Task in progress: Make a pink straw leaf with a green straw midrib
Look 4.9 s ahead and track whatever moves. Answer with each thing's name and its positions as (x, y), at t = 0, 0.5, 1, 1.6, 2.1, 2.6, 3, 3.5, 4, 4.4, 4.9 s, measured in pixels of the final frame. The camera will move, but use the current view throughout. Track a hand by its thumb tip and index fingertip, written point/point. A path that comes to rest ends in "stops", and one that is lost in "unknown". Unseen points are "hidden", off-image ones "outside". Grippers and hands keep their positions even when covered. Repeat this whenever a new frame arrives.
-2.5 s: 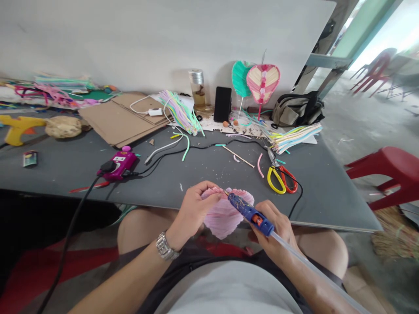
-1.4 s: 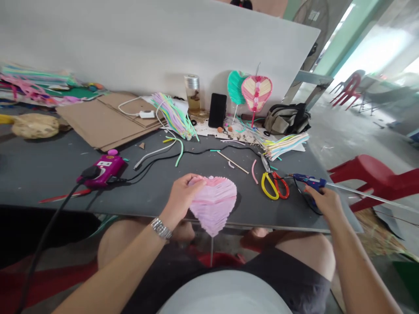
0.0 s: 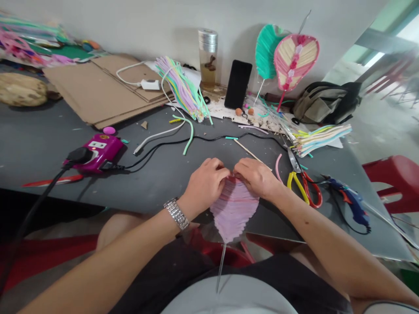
right hand: (238, 172)/(238, 180) (239, 176)/(235, 181) (240, 178)/(235, 183) (240, 179)/(234, 181) (241, 179)/(235, 181) (241, 179)/(234, 181) (241, 177)/(235, 181) (245, 177)/(237, 181) (242, 176)/(240, 179) (243, 174)/(240, 178) (241, 171)/(237, 175)

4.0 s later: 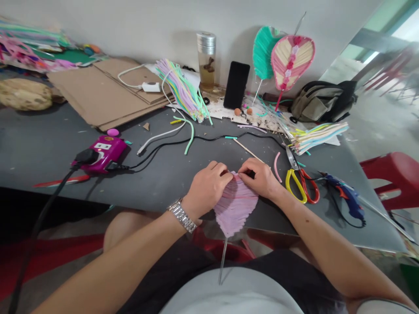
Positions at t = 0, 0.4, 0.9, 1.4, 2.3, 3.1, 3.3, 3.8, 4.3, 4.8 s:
pink straw leaf on a stem: (234, 203) (235, 203) (235, 203) (233, 203) (232, 205) (233, 208) (238, 214) (272, 299) outside outside
left hand: (227, 178)/(230, 179) (226, 178)/(230, 178) (223, 174)/(229, 174) (224, 176)/(229, 176) (229, 178)/(229, 180) (232, 183)/(227, 180) (239, 179)/(234, 179) (271, 243)/(260, 242) (312, 294)/(294, 283) outside/(322, 312)
right hand: (242, 173)/(240, 177) (243, 172)/(240, 176) (240, 169)/(237, 173) (241, 176)/(237, 179) (239, 178)/(237, 180) (236, 185)/(241, 183) (247, 183)/(247, 181) (294, 245)/(287, 242) outside/(344, 299) outside

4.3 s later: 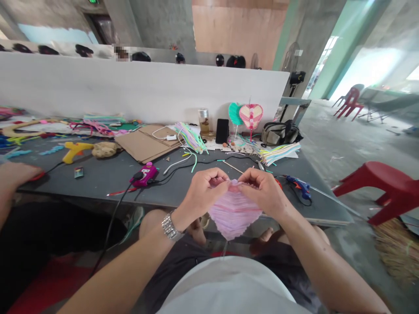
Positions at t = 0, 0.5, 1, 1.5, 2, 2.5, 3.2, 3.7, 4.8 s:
pink straw leaf on a stem: (234, 209) (237, 209) (237, 220) (237, 221) (242, 224) (243, 226) (245, 224) (250, 232) (241, 223)
left hand: (229, 185)/(227, 188) (232, 189)/(233, 190) (232, 201)/(231, 202) (234, 200)/(232, 203) (235, 205)/(234, 209) (235, 210)/(235, 214) (233, 213)/(236, 216) (239, 219)/(240, 225) (235, 212)/(235, 215)
right hand: (239, 187)/(240, 187) (241, 190)/(243, 193) (242, 201)/(243, 203) (241, 202)/(243, 204) (248, 207)/(248, 209) (249, 212)/(251, 214) (250, 214)/(251, 216) (253, 223)/(255, 222) (248, 213)/(248, 213)

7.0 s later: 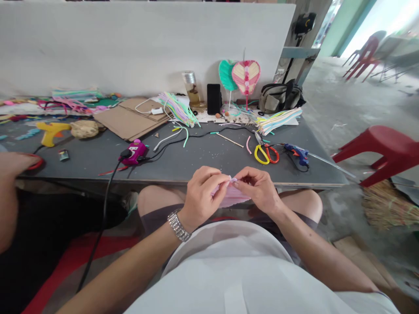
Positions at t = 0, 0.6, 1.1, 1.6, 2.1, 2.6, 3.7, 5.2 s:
pink straw leaf on a stem: (232, 194) (233, 195) (230, 192) (230, 191) (231, 194) (230, 195) (218, 171) (218, 175)
left hand: (224, 182)/(229, 182) (226, 183)/(230, 185) (224, 182)/(227, 183) (225, 182)/(227, 184) (223, 183)/(227, 185) (226, 183)/(224, 183) (214, 154)/(212, 152) (214, 158)/(216, 160)
right hand: (233, 182)/(235, 185) (235, 185)/(236, 188) (237, 183)/(239, 185) (238, 182)/(238, 185) (236, 184)/(235, 186) (235, 181)/(238, 183) (223, 155)/(224, 154) (223, 157)/(220, 159)

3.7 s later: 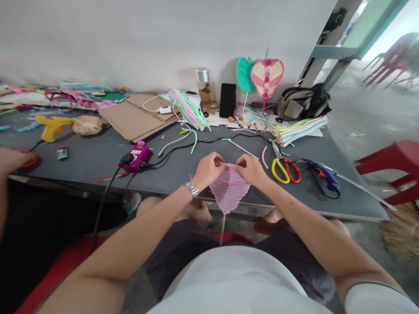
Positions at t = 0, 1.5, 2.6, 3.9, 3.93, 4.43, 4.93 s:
pink straw leaf on a stem: (229, 187) (228, 191) (230, 189) (254, 183) (254, 182) (215, 181) (219, 185)
left hand: (225, 167)/(223, 164) (225, 171)/(227, 173) (222, 169)/(223, 160) (207, 214)/(222, 192) (212, 211)/(223, 190) (204, 174)/(203, 170) unknown
right hand: (236, 168)/(238, 167) (235, 170)/(232, 172) (237, 174)/(238, 171) (250, 228)/(227, 216) (244, 224)/(223, 211) (308, 188)/(308, 184) (320, 177)/(327, 185)

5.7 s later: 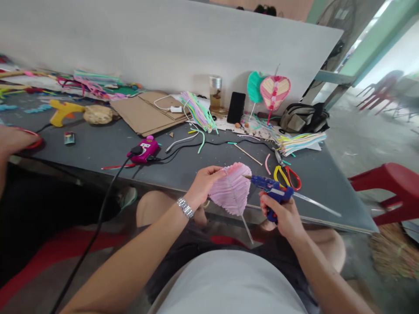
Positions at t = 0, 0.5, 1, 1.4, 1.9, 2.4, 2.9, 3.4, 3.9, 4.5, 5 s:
blue hot glue gun: (272, 189) (253, 187) (247, 190) (247, 190) (246, 191) (246, 191) (246, 192) (246, 192) (246, 192) (242, 193) (240, 192)
right hand: (264, 195)/(263, 197) (244, 193)/(250, 200) (241, 195)/(251, 203) (240, 195)/(248, 201) (240, 195)/(247, 202) (239, 195)/(248, 202) (239, 195)/(248, 202) (239, 196)/(249, 203) (240, 196)/(249, 203) (235, 198)/(243, 203) (234, 198)/(240, 202)

